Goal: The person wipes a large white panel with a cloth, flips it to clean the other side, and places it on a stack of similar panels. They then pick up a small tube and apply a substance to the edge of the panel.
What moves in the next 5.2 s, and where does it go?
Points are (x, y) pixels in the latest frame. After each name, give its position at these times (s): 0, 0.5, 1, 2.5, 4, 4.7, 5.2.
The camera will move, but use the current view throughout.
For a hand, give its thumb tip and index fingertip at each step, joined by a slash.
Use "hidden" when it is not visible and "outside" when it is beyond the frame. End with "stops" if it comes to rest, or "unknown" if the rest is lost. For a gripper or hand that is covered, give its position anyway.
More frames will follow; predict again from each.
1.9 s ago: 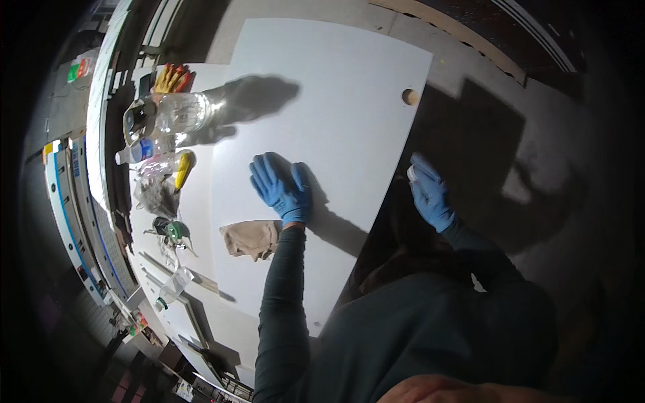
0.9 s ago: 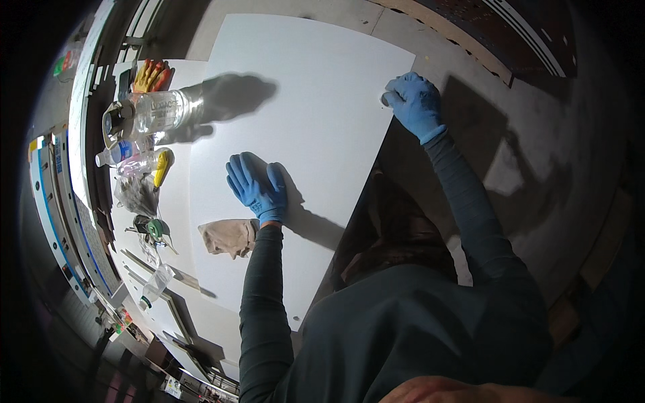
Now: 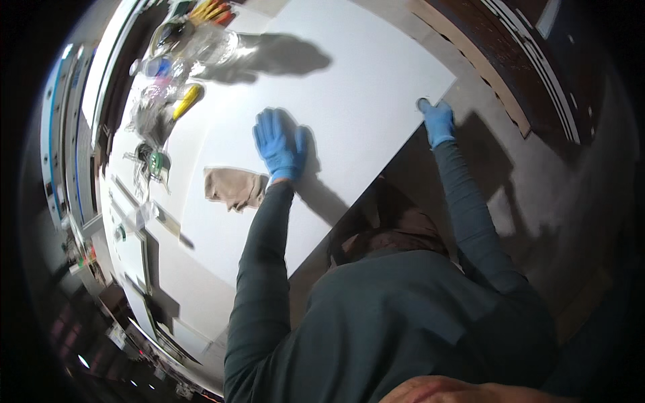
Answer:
large white panel: (312, 136) (312, 136) (319, 134) (290, 131) (308, 159) (302, 160) (302, 161)
beige cloth: (234, 187) (221, 193) (199, 203) (216, 272) (318, 185) (331, 183) (289, 262)
left hand: (301, 130)/(278, 111) (240, 258)/(225, 269) (265, 292)/(268, 284) (265, 284)/(269, 273) (265, 287)/(275, 271) (260, 289)/(268, 275) (265, 285)/(276, 273)
right hand: (420, 99)/(429, 95) (243, 206)/(221, 182) (210, 210)/(195, 197) (225, 269)/(213, 265) (323, 206)/(317, 181) (336, 203)/(329, 179) (300, 276)/(283, 262)

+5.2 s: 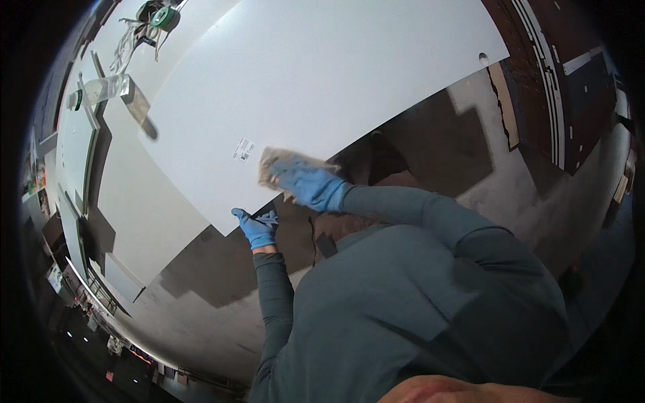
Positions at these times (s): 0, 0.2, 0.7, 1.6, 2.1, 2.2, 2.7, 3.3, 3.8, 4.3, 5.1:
large white panel: (307, 86) (308, 86) (313, 74) (318, 83) (320, 91) (324, 87) (328, 85) (318, 78) (308, 83) (309, 83) (329, 87)
beige cloth: (287, 171) (257, 200) (449, 60) (475, 17) outside outside outside (204, 56) (253, 3) (230, 34) outside
left hand: (233, 208)/(249, 196) (232, 207)/(249, 193) (229, 207)/(246, 190) (261, 209)/(250, 213) (262, 212)/(250, 219) (262, 211)/(250, 219) (256, 207)/(252, 217) (251, 216)/(262, 203) (249, 211)/(262, 197) (249, 214)/(262, 199) (236, 221)/(249, 207)
right hand: (291, 196)/(276, 173) (260, 217)/(242, 203) (420, 65)/(438, 51) (459, 9)/(476, 3) outside outside outside (193, 85)/(188, 60) (239, 25)/(232, 8) (217, 57)/(211, 35) outside

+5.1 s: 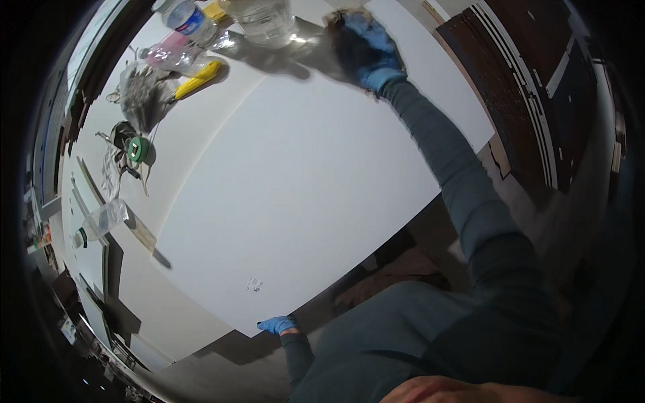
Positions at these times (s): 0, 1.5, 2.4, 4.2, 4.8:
large white panel: (317, 176) (291, 184) (301, 193) (183, 171) (236, 84)
beige cloth: (351, 35) (210, 293) (189, 302) stops
left hand: (255, 318)/(263, 302) (268, 306)/(280, 290) (260, 317)/(274, 295) (188, 239)/(194, 209) (165, 260)/(168, 235)
right hand: (334, 50)/(339, 36) (213, 311)/(201, 304) (388, 135)/(395, 111) unknown

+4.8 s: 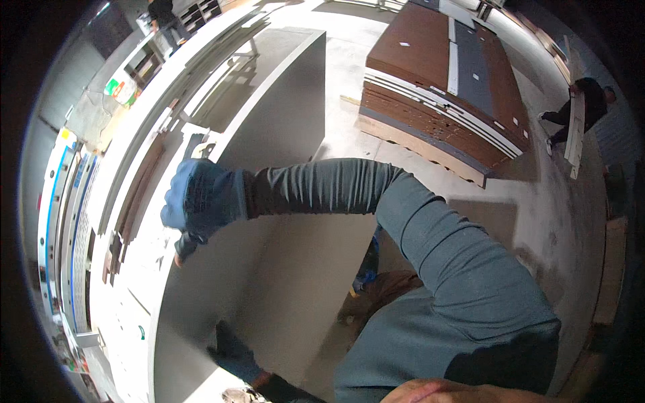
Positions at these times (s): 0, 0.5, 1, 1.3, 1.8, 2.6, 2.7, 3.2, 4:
large white panel: (237, 217) (310, 277) (312, 290) (314, 301) (305, 313) stops
beige cloth: (242, 396) (242, 396) (242, 396) (242, 396) (239, 393) (258, 354) (257, 353) (257, 352) (253, 337)
clear bottle with green label: (163, 334) (163, 334) (163, 334) (163, 334) (163, 334) (163, 334) (163, 334) (163, 334) (223, 365)
left hand: (214, 340)/(215, 327) (273, 394)/(278, 365) (320, 379)/(331, 365) (319, 392)/(330, 388) (236, 396)/(241, 402) (303, 389)/(280, 396) (303, 389)/(281, 395) (191, 353)/(174, 367) (227, 370)/(215, 348)
right hand: (194, 259)/(189, 211) (350, 300)/(346, 296) (374, 290)/(364, 289) (390, 296)/(370, 282) (349, 342)/(331, 330) (267, 372)/(244, 360) (264, 368)/(244, 360) (265, 365)/(250, 359) (250, 324)/(239, 327)

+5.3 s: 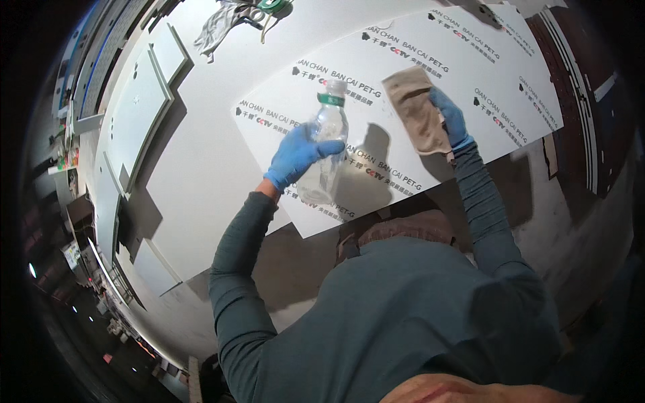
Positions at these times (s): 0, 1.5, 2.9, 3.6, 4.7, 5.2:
large white panel: (408, 111) (404, 104) (406, 112) (415, 110) (416, 98) (410, 104)
beige cloth: (418, 111) (260, 105) (280, 103) (515, 44) (437, 134) (554, 114)
clear bottle with green label: (324, 144) (186, 125) stops
left hand: (338, 143)/(322, 130) (305, 226)/(319, 216) (297, 237)/(303, 226) (285, 237)/(290, 228) (280, 229)/(286, 218) (284, 231)/(290, 220)
right hand: (430, 96)/(424, 85) (253, 128)/(243, 106) (273, 126)/(259, 110) (504, 37)/(509, 22) (426, 143)/(413, 118) (543, 105)/(558, 103)

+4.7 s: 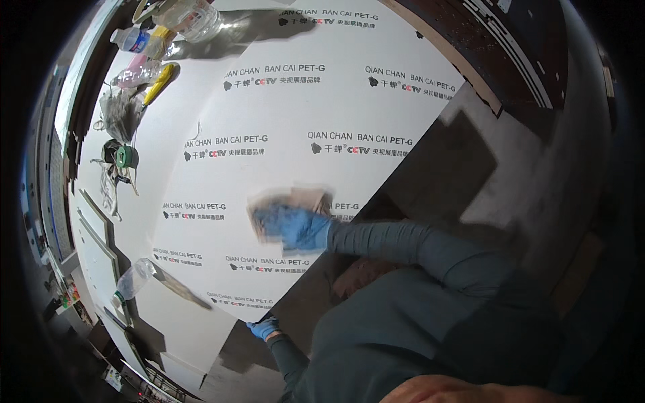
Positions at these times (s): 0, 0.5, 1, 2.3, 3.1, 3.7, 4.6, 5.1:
large white panel: (292, 146) (282, 165) (262, 199) (256, 194) (257, 191) (253, 195) (282, 139) (282, 137)
beige cloth: (289, 214) (448, 71) (268, 293) (250, 294) (170, 204) (265, 291) (376, 12) outside
left hand: (244, 315)/(246, 303) (248, 316)/(249, 304) (252, 315)/(254, 305) (254, 316)/(254, 308) (256, 315)/(258, 304) (259, 318)/(264, 301) (265, 293)/(274, 271) (266, 294)/(275, 274)
right hand: (287, 224)/(267, 203) (427, 71)/(447, 54) (278, 318)/(259, 310) (259, 313)/(244, 309) (171, 236)/(154, 214) (281, 314)/(262, 314) (349, 16)/outside (284, 11)/outside

